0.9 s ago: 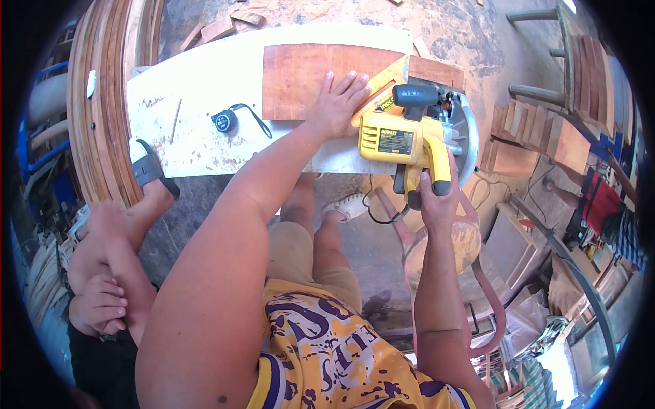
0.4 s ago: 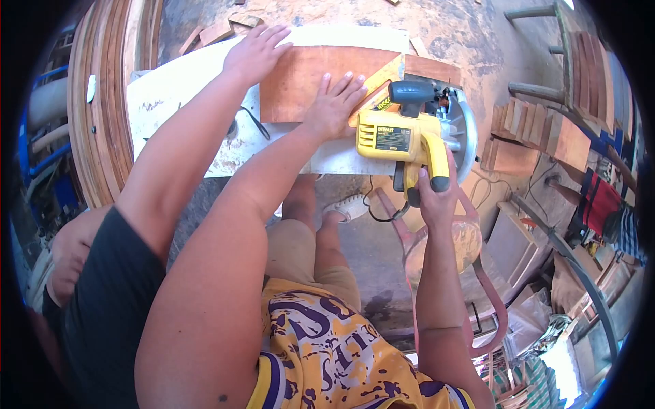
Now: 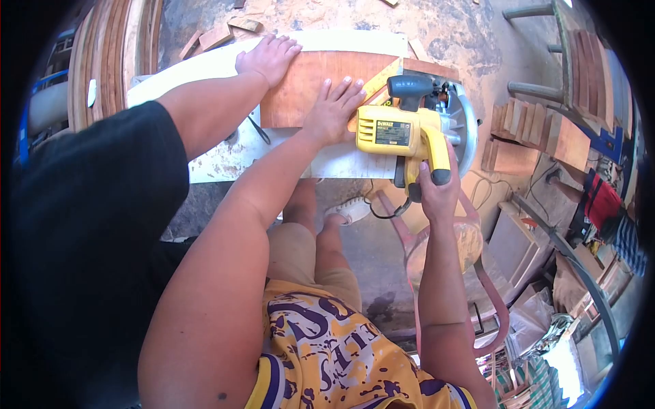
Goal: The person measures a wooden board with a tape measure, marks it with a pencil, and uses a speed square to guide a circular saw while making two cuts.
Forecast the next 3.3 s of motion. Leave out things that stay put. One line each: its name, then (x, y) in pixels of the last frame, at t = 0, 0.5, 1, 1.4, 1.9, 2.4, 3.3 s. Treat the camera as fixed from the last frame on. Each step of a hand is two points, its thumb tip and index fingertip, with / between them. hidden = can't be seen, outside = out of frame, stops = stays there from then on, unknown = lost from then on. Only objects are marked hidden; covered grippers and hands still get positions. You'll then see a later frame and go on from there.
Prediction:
left hand: (357, 127)/(362, 92) (359, 135)/(363, 96) (360, 139)/(356, 97) (359, 145)/(355, 103) (362, 152)/(354, 109) (360, 156)/(355, 114) (362, 192)/(353, 153)

